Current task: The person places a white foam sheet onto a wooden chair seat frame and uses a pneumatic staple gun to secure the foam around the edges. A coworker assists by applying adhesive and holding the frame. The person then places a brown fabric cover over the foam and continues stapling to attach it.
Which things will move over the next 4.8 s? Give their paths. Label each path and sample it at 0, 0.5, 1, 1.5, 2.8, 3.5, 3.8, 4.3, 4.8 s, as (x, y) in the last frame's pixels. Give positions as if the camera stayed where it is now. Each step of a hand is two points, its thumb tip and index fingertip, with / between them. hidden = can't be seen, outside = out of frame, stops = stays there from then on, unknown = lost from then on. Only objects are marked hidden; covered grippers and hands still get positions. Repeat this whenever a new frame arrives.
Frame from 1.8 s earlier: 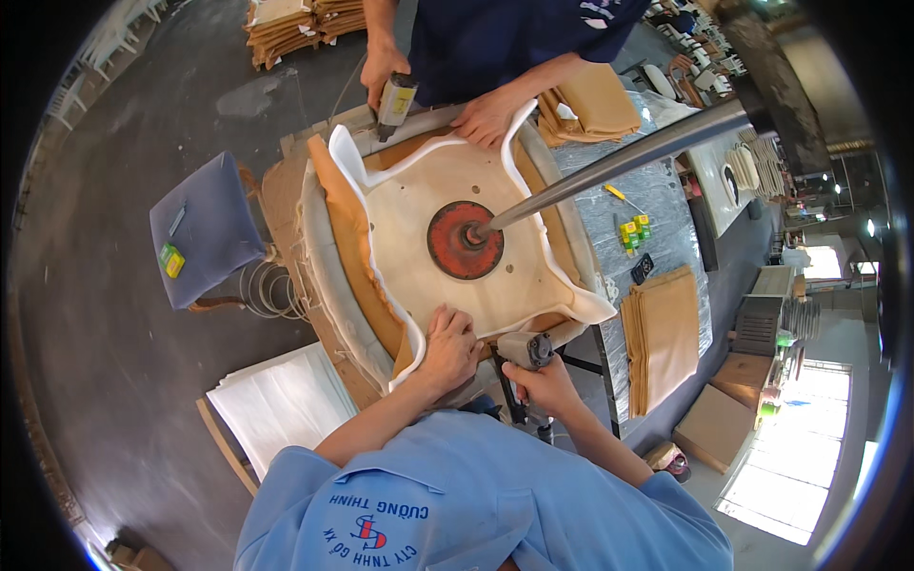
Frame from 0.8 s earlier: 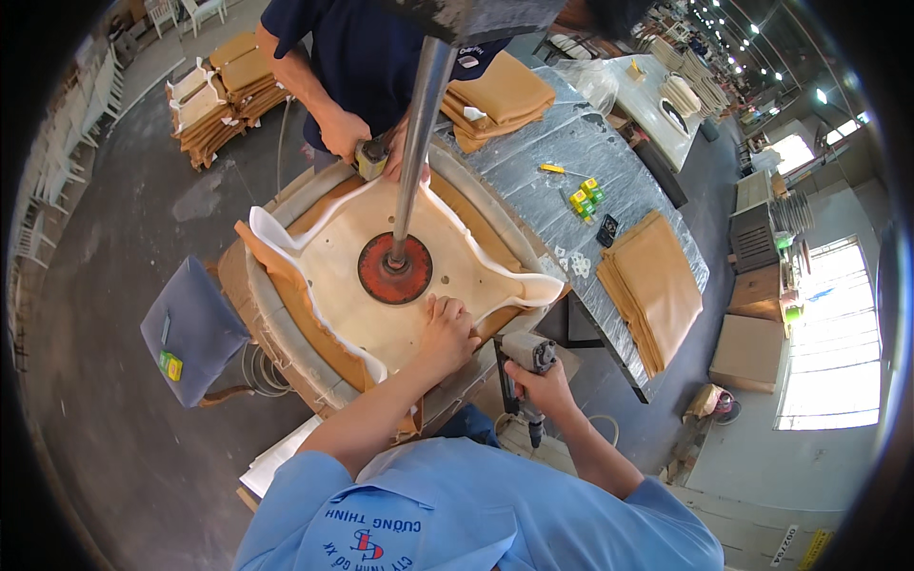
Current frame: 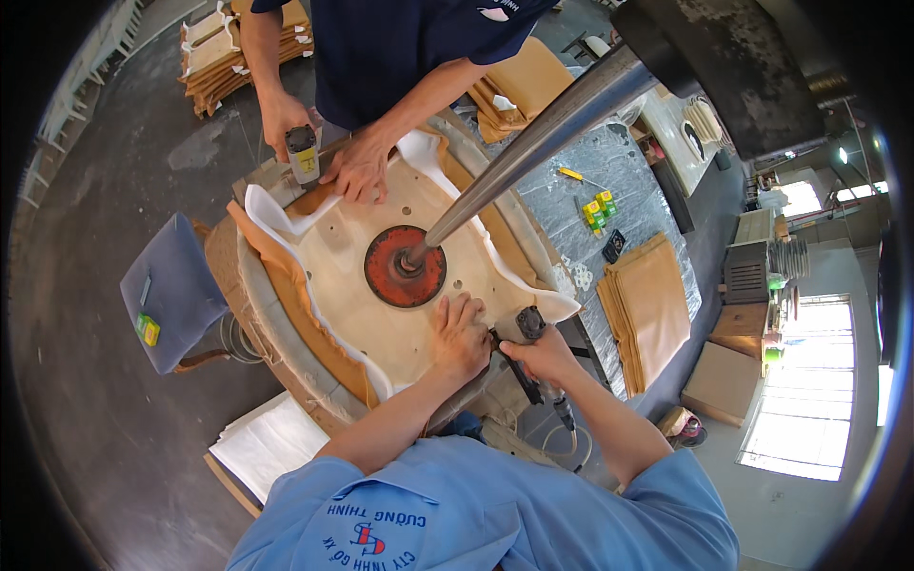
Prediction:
grey pneumatic staple gun: (520, 330) (516, 342) (509, 353) (500, 353) (466, 366) (456, 365) (483, 392) (625, 377) (646, 279)
left hand: (490, 338)/(484, 336) (488, 338)/(481, 336) (481, 342)/(472, 338) (473, 349)/(465, 338) (459, 346)/(457, 336) (457, 353)/(451, 314) (450, 360)/(441, 322) (475, 408)/(468, 370) (466, 356)/(459, 353)
right hand: (501, 346)/(510, 344) (501, 350)/(506, 343) (497, 350)/(502, 342) (495, 350)/(500, 344) (477, 365)/(488, 362) (475, 366)/(486, 366) (483, 372)/(489, 368) (559, 362)/(562, 359) (593, 298)/(592, 297)

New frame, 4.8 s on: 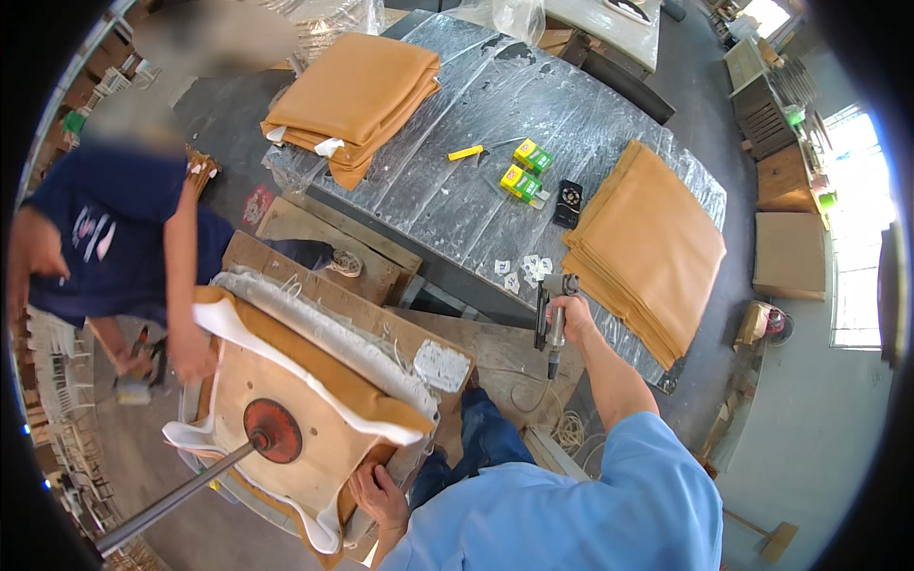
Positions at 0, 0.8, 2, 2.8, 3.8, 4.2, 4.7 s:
grey pneumatic staple gun: (557, 307) (533, 274) stops
wooden seat with foam and brown cover: (290, 424) (290, 424) (290, 424) (280, 423) (250, 397) (259, 348) (267, 387)
left hand: (378, 469)/(374, 466) (378, 472)/(374, 472) (380, 455)/(377, 460) (377, 461)/(376, 461) (272, 449)/(289, 441) (306, 425)/(302, 418) (286, 477)/(270, 467)
right hand: (551, 299)/(552, 295) (538, 257)/(537, 257) (535, 345)/(543, 336) (411, 431)/(398, 389) (288, 373)/(271, 363) (313, 220)/(309, 211) (368, 301)/(364, 291)

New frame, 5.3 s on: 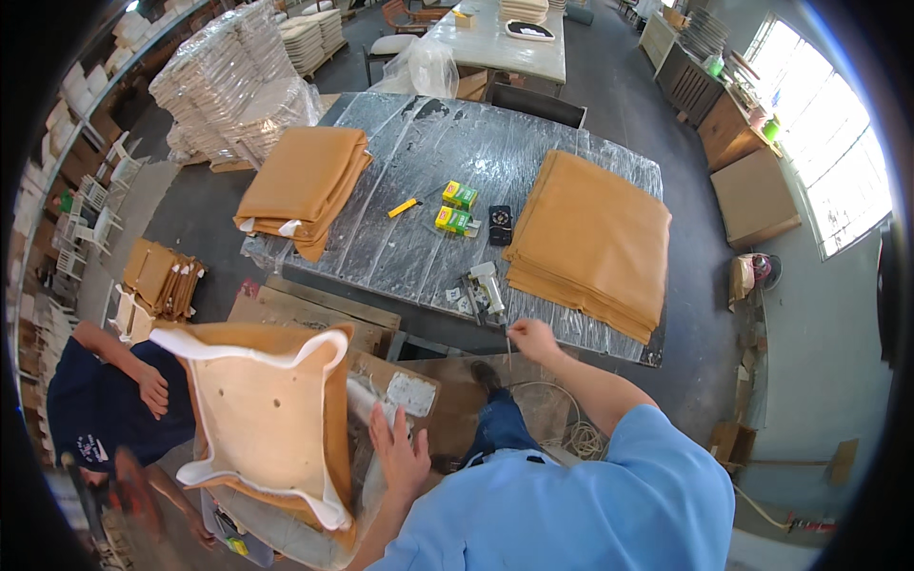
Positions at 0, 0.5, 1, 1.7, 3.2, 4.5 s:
brown fabric cover sheet: (596, 240) (582, 207) (584, 205) (632, 212) (494, 226) (95, 472)
left hand: (422, 434)/(399, 406) (404, 449)/(374, 428) (407, 448)/(376, 437) (407, 438)/(383, 424) (358, 454)/(337, 422) unknown
right hand: (504, 331)/(507, 330) (528, 258)/(530, 248) (547, 243)/(549, 245) (616, 208)/(616, 209) outside (93, 190)/(91, 197)

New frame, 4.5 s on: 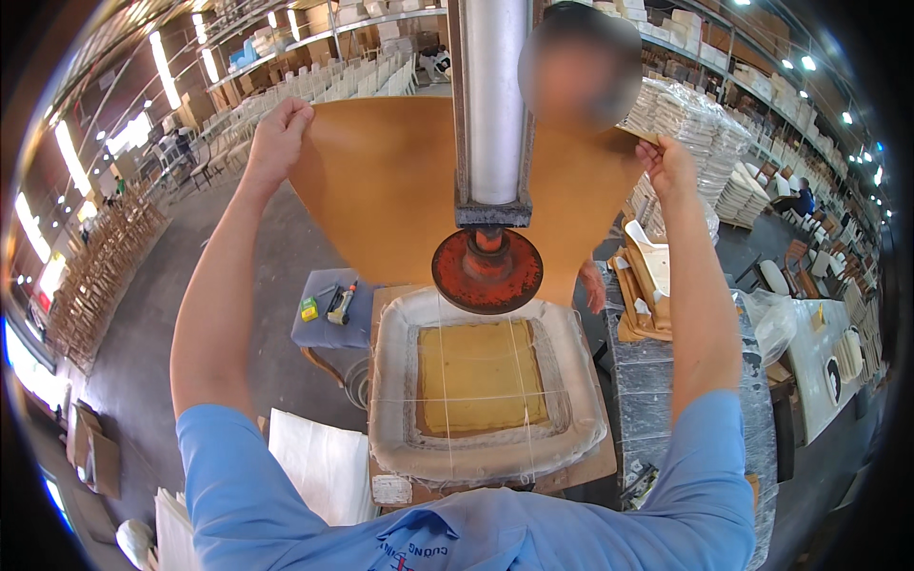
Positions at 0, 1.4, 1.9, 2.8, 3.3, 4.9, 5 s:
brown fabric cover sheet: (436, 186) (483, 386) (483, 388) (481, 384) (465, 395) (457, 378) (457, 378)
left hand: (312, 108)/(314, 116) (369, 463)/(372, 461) (370, 471)/(378, 466) (375, 480)/(382, 470) (384, 540)/(380, 533) outside outside
right hand: (655, 133)/(647, 131) (613, 456)/(609, 454) (610, 455)/(607, 452) (481, 478)/(489, 467) (483, 471)/(491, 463) (501, 461)/(513, 452) (505, 460)/(513, 452)

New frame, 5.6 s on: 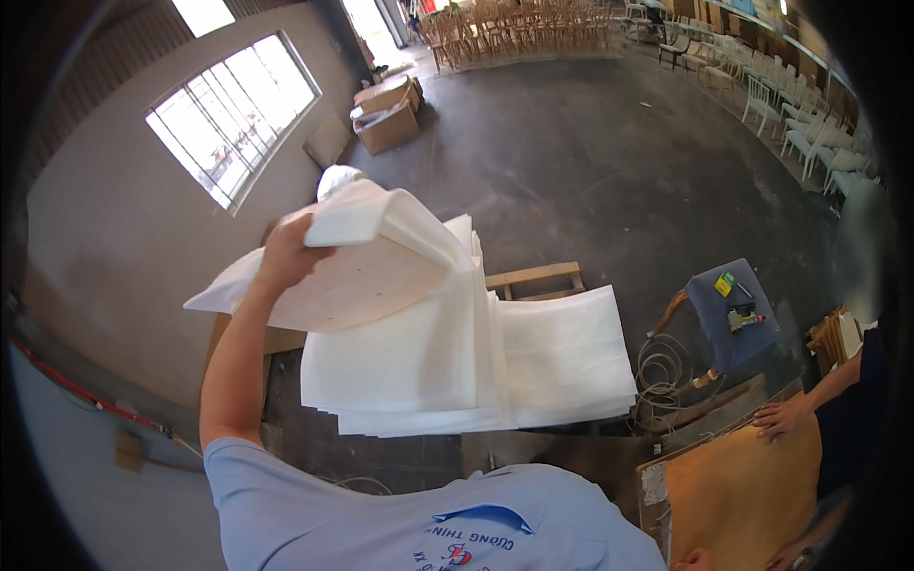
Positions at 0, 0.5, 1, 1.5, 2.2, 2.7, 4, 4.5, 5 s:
wooden seat with white foam sheet: (343, 268) (318, 169) (579, 289) (620, 305) (776, 450) (799, 525) (760, 530) (760, 518) (758, 512)
left hand: (332, 254)/(327, 225) (167, 137)/(169, 109) (443, 97)/(447, 48) (668, 474)/(705, 459) (668, 355)/(681, 356) (797, 414)/(808, 419) (709, 451)/(705, 445) (693, 457)/(695, 436) (702, 471)/(688, 451)
right hand: (669, 561)/(675, 558) (685, 479)/(696, 455) (680, 393)/(655, 348) (674, 360)/(672, 352) (748, 552)/(744, 535) unknown

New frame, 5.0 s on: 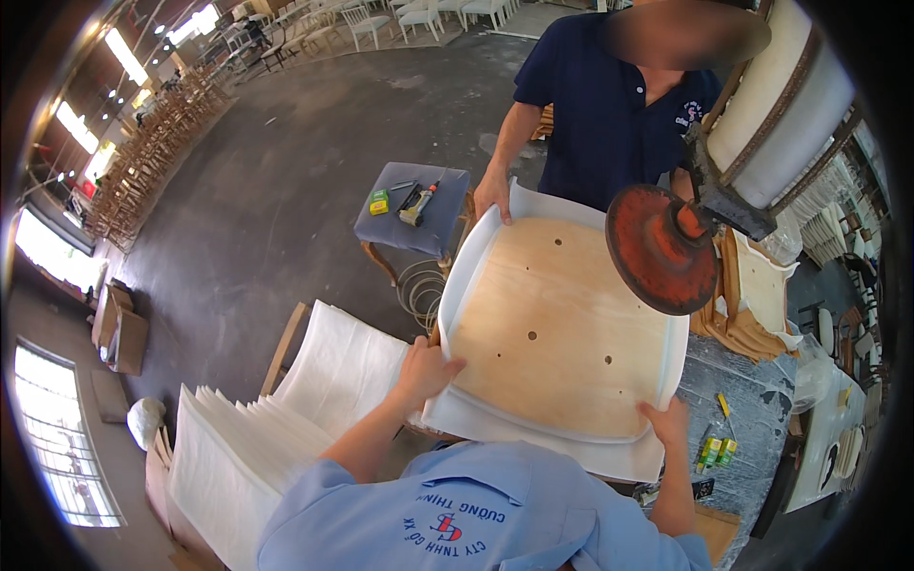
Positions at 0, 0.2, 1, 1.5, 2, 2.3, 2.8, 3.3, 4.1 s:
left hand: (465, 365)/(441, 364) (463, 366)/(444, 360) (432, 334)/(431, 342) (431, 330)/(430, 337) (432, 327)/(430, 337) (426, 330)/(426, 342) (425, 371)/(426, 371) (436, 326)/(438, 338) (434, 326)/(440, 337)
right hand: (640, 407)/(659, 391) (636, 410)/(651, 399) (652, 400)/(658, 400) (655, 397)/(660, 403) (643, 396)/(648, 393) (671, 391)/(654, 394) (659, 398)/(654, 399) (660, 394)/(653, 396) (655, 390)/(653, 401)

